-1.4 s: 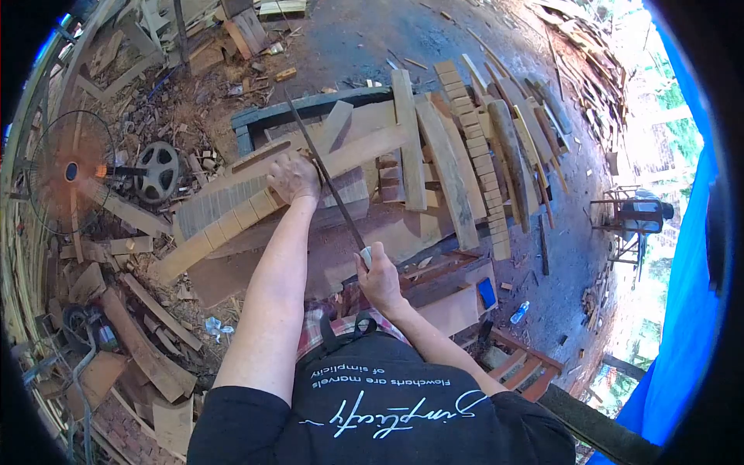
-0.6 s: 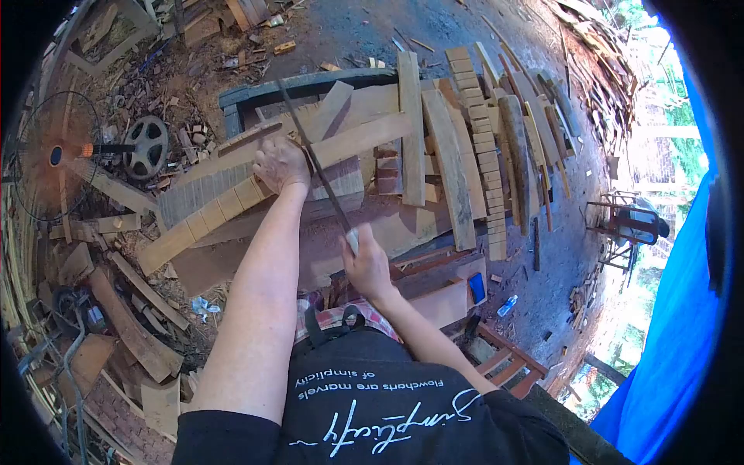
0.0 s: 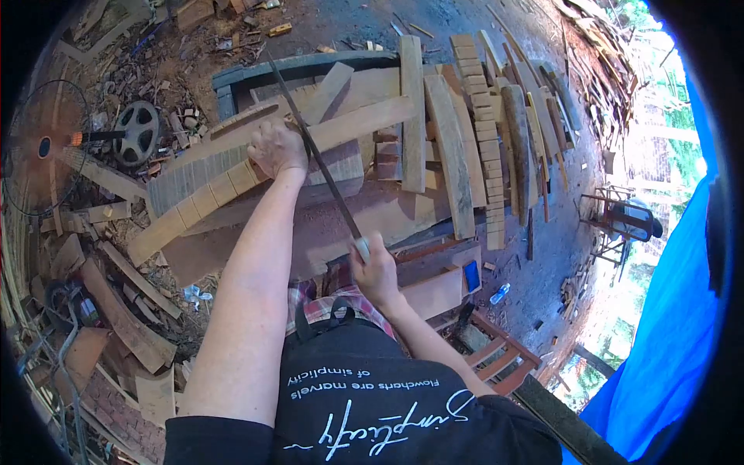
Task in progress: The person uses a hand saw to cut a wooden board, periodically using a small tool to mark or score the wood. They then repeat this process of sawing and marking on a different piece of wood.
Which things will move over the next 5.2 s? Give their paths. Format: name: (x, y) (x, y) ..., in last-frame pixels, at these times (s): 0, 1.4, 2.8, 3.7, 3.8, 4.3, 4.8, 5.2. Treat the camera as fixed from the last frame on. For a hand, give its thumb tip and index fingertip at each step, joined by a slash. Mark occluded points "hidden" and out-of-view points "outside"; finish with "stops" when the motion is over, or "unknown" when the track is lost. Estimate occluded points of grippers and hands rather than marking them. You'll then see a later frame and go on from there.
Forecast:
hand saw with pale handle: (322, 166) (327, 172) (325, 169) (330, 183) (317, 157) (317, 154) (310, 133) (327, 172)
right hand: (348, 241)/(360, 238) (354, 249)/(365, 241) (351, 246)/(364, 240) (357, 266)/(369, 254) (341, 229)/(354, 224) (340, 225)/(355, 219) (334, 212)/(349, 203) (349, 243)/(364, 235)

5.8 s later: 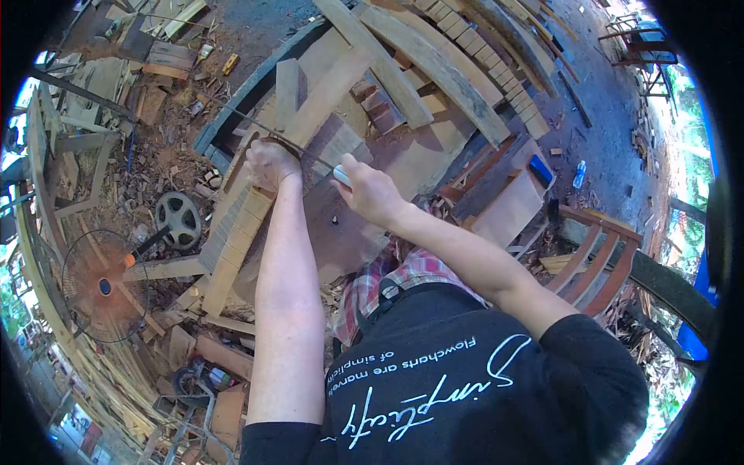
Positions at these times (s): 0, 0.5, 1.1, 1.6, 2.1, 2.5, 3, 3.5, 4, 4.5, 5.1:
hand saw with pale handle: (284, 142) (285, 140) (308, 153) (294, 147) (366, 145) (353, 119) (377, 113) (363, 117) (351, 132) (355, 145) (348, 145)
long curved board with saw cuts: (271, 177) (272, 177) (270, 176) (266, 176) (262, 179) (258, 193) (255, 196) (260, 193) (269, 193) (264, 186) (266, 179)
small wooden guide block: (286, 146) (287, 146) (287, 146) (283, 144) (264, 189) stops
left hand: (263, 142)/(266, 146) (262, 141)/(265, 147) (261, 140)/(264, 147) (258, 140)/(261, 145) (251, 145)/(250, 149) (337, 157)/(300, 136) (310, 162)/(276, 143) (287, 164)/(258, 153) (280, 168)/(270, 162) (296, 187)/(260, 173) (346, 233)/(320, 222)
right hand: (346, 189)/(357, 175) (346, 188)/(356, 175) (369, 205)/(380, 192) (353, 192)/(360, 177) (444, 231)/(458, 226) (430, 202)/(443, 199) (447, 198)/(455, 198) (441, 203)/(451, 202) (436, 211)/(448, 208) (430, 208)/(440, 204) (422, 209)/(431, 200)

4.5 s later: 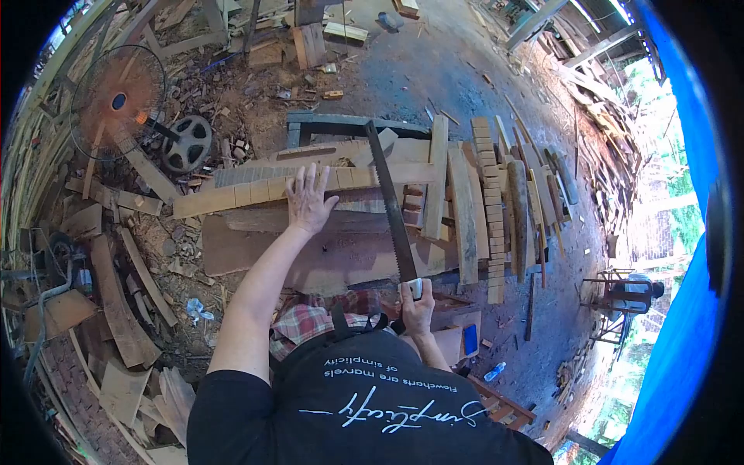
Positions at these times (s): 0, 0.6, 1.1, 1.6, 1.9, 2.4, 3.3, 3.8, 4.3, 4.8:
hand saw with pale handle: (393, 212) (390, 207) (388, 207) (388, 208) (388, 211) (388, 207) (401, 206) (394, 190) (374, 192) (373, 180)
small wooden guide block: (359, 173) (359, 173) (359, 173) (359, 173) (359, 173) (359, 173) (359, 173) (381, 165) (368, 163) (365, 164)
left hand: (337, 200)/(330, 170) (331, 261)/(325, 237) (328, 251)/(322, 242) (326, 253)/(322, 248) (327, 261)/(325, 251) (327, 261)/(325, 250) (362, 222)/(349, 229) (362, 170)/(353, 164) (352, 160)/(345, 159) (351, 162)/(343, 161)
right hand: (404, 285)/(411, 288) (398, 282)/(407, 282) (395, 284)/(406, 285) (392, 286)/(404, 284) (390, 285)/(402, 283) (396, 283)/(406, 281) (422, 276)/(428, 274) (409, 261)/(418, 258) (385, 266)/(396, 264) (378, 245)/(388, 245)

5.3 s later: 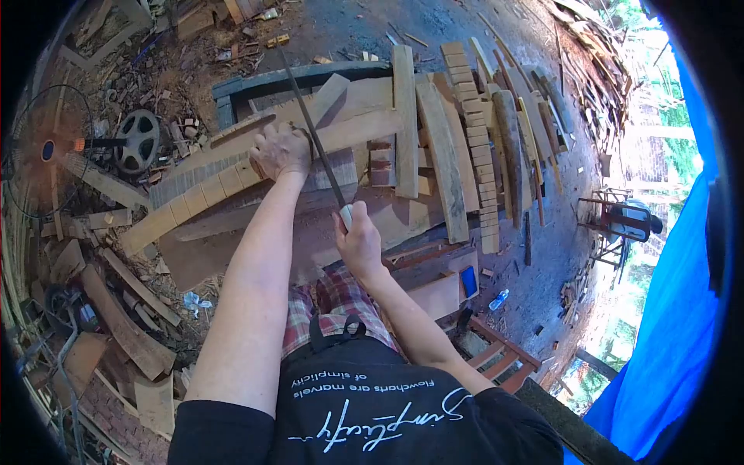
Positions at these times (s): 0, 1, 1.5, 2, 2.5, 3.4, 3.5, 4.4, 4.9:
hand saw with pale handle: (316, 139) (317, 146) (324, 161) (324, 162) (329, 176) (329, 173) (336, 181) (338, 194) (340, 200)
right hand: (340, 221)/(353, 220) (344, 233)/(356, 229) (351, 243)/(362, 238) (354, 256)/(366, 251) (355, 270)/(367, 265) (356, 261)/(369, 259) (367, 271)/(379, 271) stops

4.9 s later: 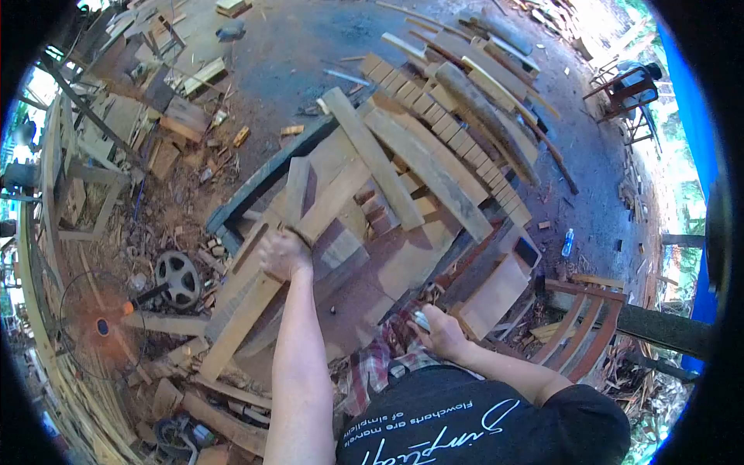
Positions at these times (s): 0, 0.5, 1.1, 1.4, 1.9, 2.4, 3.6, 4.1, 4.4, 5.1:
hand saw with pale handle: (351, 272) (347, 267) (304, 237) (340, 267) (338, 266) (364, 274) (367, 230) (351, 228) (342, 225) (343, 224)
small wooden guide block: (299, 237) (297, 236) (297, 236) (298, 236) (295, 237) (295, 231) (306, 222) stops
left hand: (280, 232)/(275, 238) (281, 232)/(277, 237) (282, 232)/(277, 237) (282, 230)/(277, 236) (278, 230)/(275, 235) (274, 234)/(270, 238) (323, 289)/(293, 276) (333, 301)/(297, 280) (338, 300)/(296, 281) (343, 303)/(295, 281)
right hand: (403, 321)/(414, 310) (402, 321)/(411, 308) (356, 288)/(364, 274) (398, 326)/(407, 315) (391, 320)/(401, 310) (433, 334)/(441, 326) (432, 303)/(442, 301) (427, 279)/(438, 272) (424, 267)/(437, 260) (423, 260)/(436, 253)

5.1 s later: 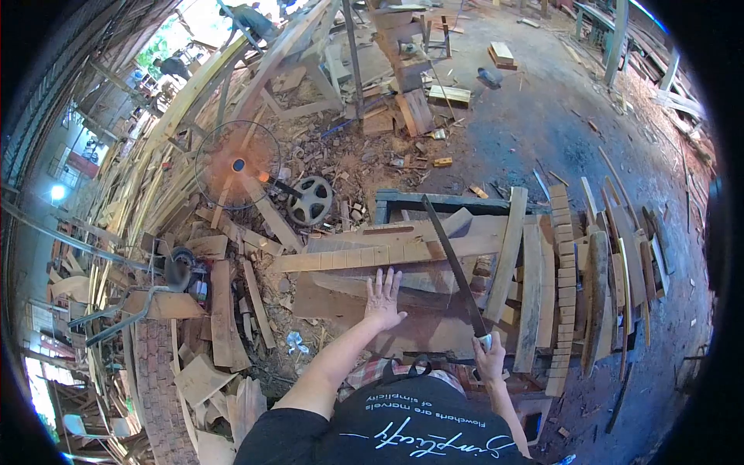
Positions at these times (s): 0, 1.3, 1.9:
right hand: (475, 339)/(486, 343) (456, 346)/(469, 348) (451, 345)/(464, 348)

